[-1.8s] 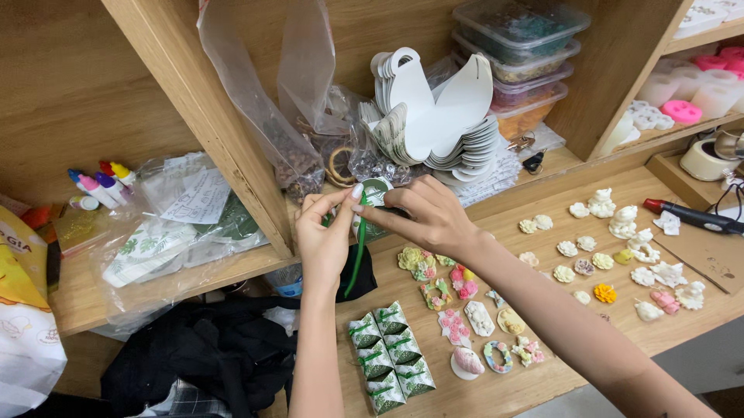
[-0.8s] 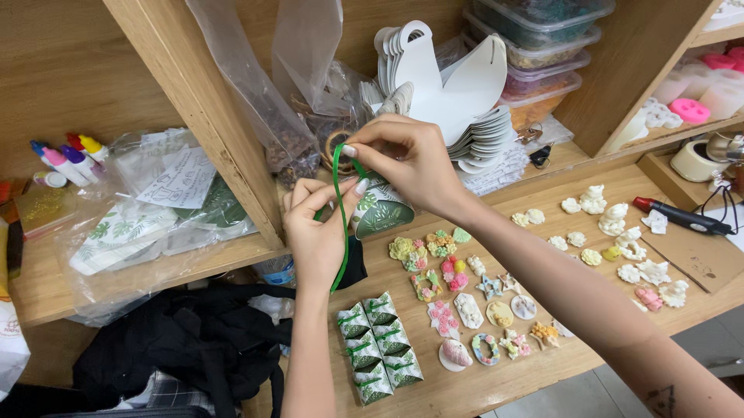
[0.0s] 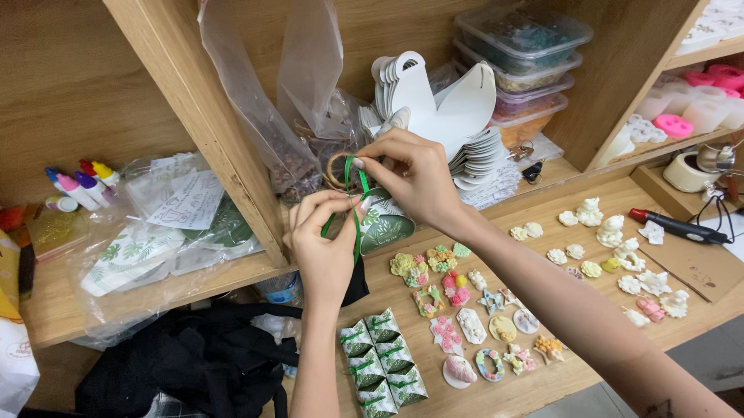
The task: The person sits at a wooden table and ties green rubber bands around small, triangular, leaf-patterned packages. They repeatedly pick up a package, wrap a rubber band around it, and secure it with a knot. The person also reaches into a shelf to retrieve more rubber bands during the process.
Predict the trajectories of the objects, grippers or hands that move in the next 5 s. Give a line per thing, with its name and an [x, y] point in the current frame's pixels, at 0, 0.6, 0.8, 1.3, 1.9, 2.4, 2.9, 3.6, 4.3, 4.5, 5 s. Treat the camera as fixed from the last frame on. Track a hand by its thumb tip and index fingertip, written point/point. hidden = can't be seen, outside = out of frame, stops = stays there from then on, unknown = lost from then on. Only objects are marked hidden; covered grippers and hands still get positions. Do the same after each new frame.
green ribbon: [357, 192] [368, 203] [371, 204] [358, 204] [399, 180] [402, 187] [404, 189] [393, 228] [381, 215] [379, 226] [387, 221]
right hand: [363, 163]/[361, 153] [362, 170]/[356, 158] [362, 168]/[356, 156] [346, 158]/[341, 145] [414, 128]/[435, 109] [472, 171]/[425, 175] [447, 176]/[413, 180] [514, 352]/[489, 348] [408, 225]/[398, 199] [394, 225]/[385, 207] [394, 219]/[390, 206]

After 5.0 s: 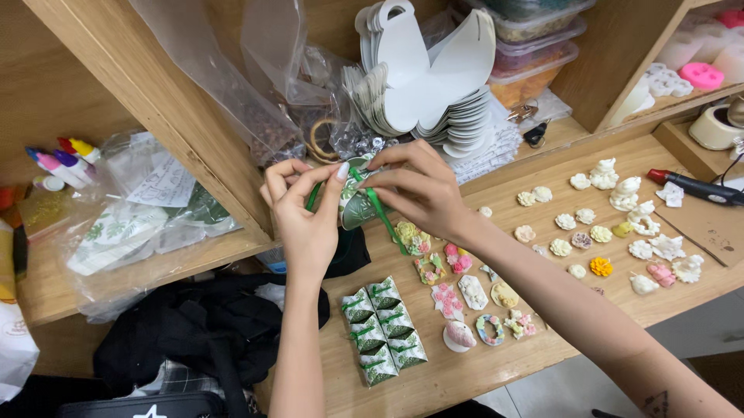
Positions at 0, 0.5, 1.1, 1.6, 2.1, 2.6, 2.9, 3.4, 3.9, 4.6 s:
green and white leaf-patterned gift box: [359, 195] [372, 197] [379, 193] [380, 193] [380, 194] [382, 199] stops
green ribbon: [370, 194] [357, 174] [366, 174] [365, 174] [365, 169] [369, 174] [346, 154] [326, 192] [348, 181] [372, 195]
left hand: [344, 174]/[338, 169] [353, 178]/[348, 167] [360, 179]/[356, 168] [358, 179]/[354, 171] [362, 180]/[357, 169] [363, 181]/[357, 165] [364, 183]/[358, 177] [355, 183]/[346, 182] stops
right hand: [376, 191]/[369, 179] [364, 141]/[361, 135] [373, 137]/[369, 126] [376, 141]/[370, 130] [371, 134]/[367, 122] [359, 143]/[356, 131] [342, 127]/[342, 115] [383, 62]/[395, 55] [443, 117]/[406, 149] [442, 131]/[401, 166]

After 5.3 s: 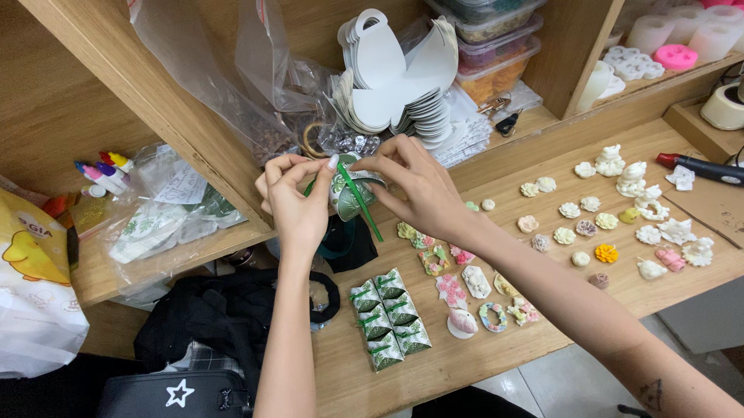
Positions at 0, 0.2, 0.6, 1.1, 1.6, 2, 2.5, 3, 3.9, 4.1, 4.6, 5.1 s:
green ribbon: [351, 186] [348, 193] [372, 187] [353, 175] [354, 169] [346, 174] [352, 162] [354, 158] [326, 156] [351, 147] [347, 164] [345, 160]
right hand: [374, 188]/[359, 166] [357, 187]/[341, 172] [370, 174]/[362, 165] [350, 152]/[343, 145] [346, 148]/[339, 141] [341, 150]/[334, 144] [348, 138]/[338, 134] [350, 136]/[341, 129] [327, 131]/[316, 107] [330, 55]/[339, 28] [405, 105]/[367, 131] [396, 115]/[362, 139]

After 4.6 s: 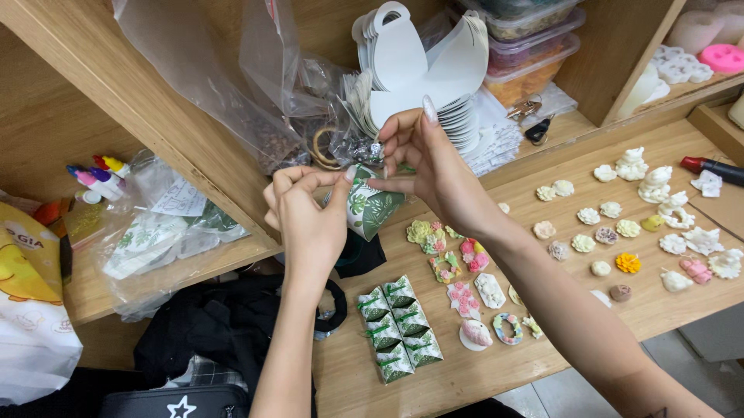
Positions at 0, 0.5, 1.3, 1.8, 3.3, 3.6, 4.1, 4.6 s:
green ribbon: [360, 171] [358, 166] [366, 203] [365, 203] [385, 178] [379, 178] [379, 169] [365, 183]
left hand: [353, 178]/[344, 182] [350, 177]/[345, 181] [345, 180]/[341, 180] [352, 177]/[344, 177] [360, 190]/[356, 171] [361, 193]/[361, 177] [358, 189]/[348, 183] [354, 187]/[341, 182]
right hand: [431, 110]/[386, 138] [419, 121]/[379, 147] [422, 199]/[404, 219] [393, 204]/[381, 186] [375, 161]/[369, 151] [366, 165]/[362, 160] [361, 169]/[362, 162] [498, 168]/[451, 164]

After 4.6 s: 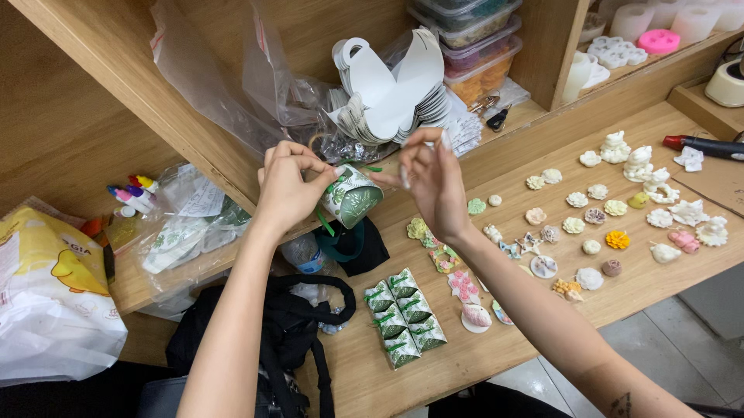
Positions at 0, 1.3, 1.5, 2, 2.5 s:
green ribbon: [346, 172] [350, 178] [346, 193] [340, 195] [369, 181]
right hand: [436, 140]/[405, 143] [403, 107]/[372, 143] [387, 167]/[392, 161] [360, 187]/[336, 178] [362, 175]/[356, 166]

